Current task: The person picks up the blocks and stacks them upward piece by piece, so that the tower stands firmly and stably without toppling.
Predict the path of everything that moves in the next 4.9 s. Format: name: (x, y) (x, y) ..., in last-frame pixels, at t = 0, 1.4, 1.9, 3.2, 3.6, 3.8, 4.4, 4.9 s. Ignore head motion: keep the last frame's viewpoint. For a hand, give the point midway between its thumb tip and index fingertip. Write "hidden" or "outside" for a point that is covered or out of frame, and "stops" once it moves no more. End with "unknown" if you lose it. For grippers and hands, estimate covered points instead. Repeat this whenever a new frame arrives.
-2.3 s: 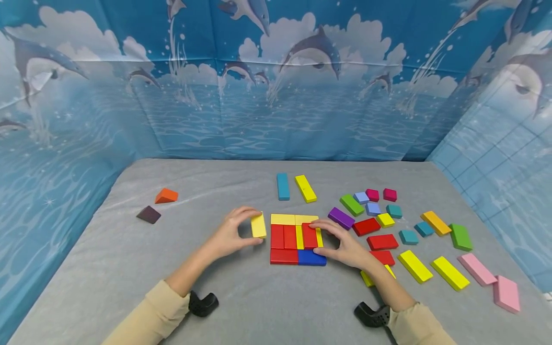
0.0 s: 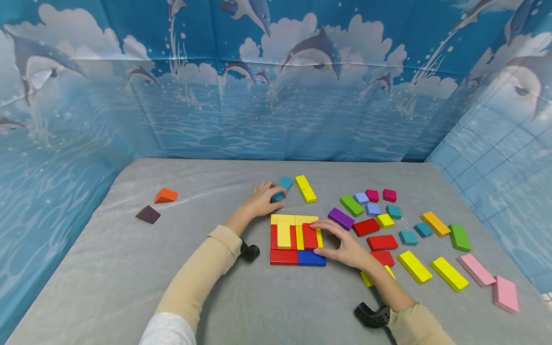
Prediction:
long teal block: (282, 189) (297, 225) stops
left hand: (294, 199) (295, 225) (297, 228) (297, 236) stops
right hand: (322, 238) (324, 230) (322, 233) (326, 224) (323, 195) (318, 193) (317, 194) (321, 196)

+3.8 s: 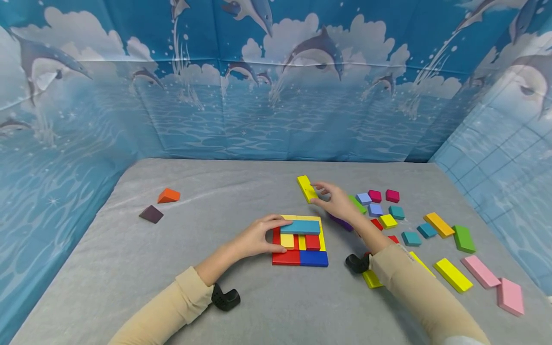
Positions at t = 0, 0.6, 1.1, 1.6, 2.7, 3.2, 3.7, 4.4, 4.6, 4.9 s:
long yellow block: (307, 189) (307, 188) (306, 190) (307, 189) (301, 239) stops
right hand: (320, 193) (319, 195) (323, 196) (326, 195) (323, 240) (323, 234) (322, 235) (353, 219) (350, 220) (347, 222)

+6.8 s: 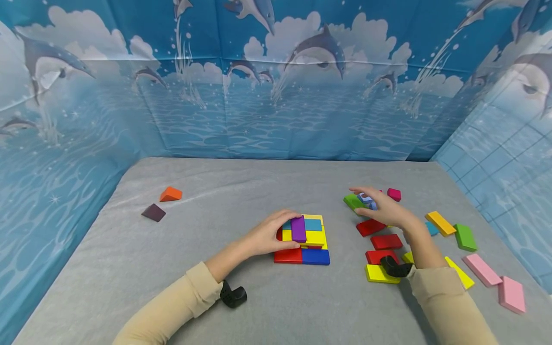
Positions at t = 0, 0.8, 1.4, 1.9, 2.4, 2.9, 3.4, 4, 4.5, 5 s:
green block: (354, 202) (352, 206) (344, 207) (316, 224) (310, 228) (311, 229) stops
red block: (371, 227) (371, 227) (371, 227) (371, 227) (371, 227) (371, 227) (371, 227) (371, 226) (358, 216) (311, 219)
right hand: (360, 201) (359, 206) (352, 205) (325, 223) (318, 226) (318, 230) (351, 219) (385, 225) (371, 219) (325, 222)

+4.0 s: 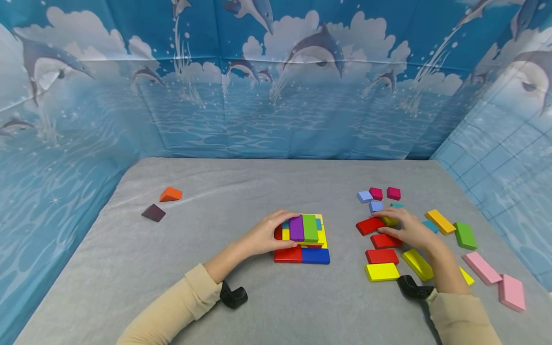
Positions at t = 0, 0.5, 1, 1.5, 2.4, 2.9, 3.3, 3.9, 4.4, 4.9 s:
red block: (370, 225) (356, 215) (310, 218) (303, 218) stops
red block: (386, 241) (386, 241) (386, 241) (386, 241) (386, 241) (387, 240) (378, 231) (312, 229) (306, 229) (304, 230)
right hand: (384, 224) (371, 218) (325, 220) (318, 219) (372, 215) (399, 238) (388, 232) (327, 231) (319, 232) (318, 224)

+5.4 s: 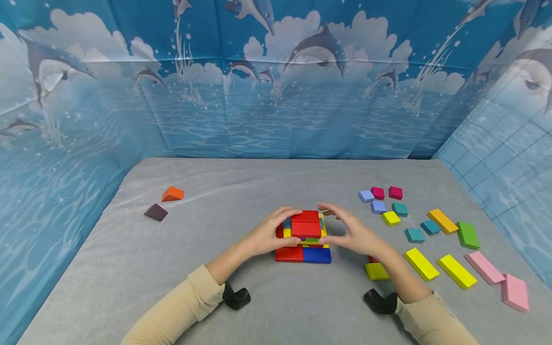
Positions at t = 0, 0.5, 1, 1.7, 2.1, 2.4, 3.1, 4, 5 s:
red block: (373, 259) (373, 259) (383, 254) (318, 214) (305, 214) stops
yellow block: (378, 271) (378, 271) (378, 271) (378, 271) (378, 271) (378, 271) (378, 271) (364, 250) (309, 226)
right hand: (330, 222) (393, 247) (397, 254) (335, 217) (321, 215) (320, 215) (379, 239) (376, 252) (323, 228)

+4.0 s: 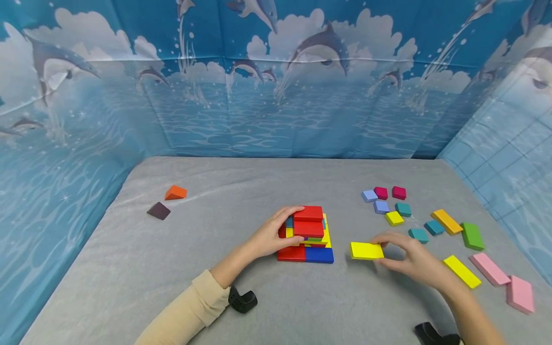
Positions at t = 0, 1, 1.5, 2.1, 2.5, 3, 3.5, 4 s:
yellow block: (367, 251) (311, 226) stops
yellow block: (425, 267) (425, 267) (425, 267) (425, 267) (425, 267) (425, 267) (419, 262) (353, 215)
right hand: (379, 253) (326, 228) (324, 223) (324, 221) (348, 218) (424, 250) (427, 265) (367, 219)

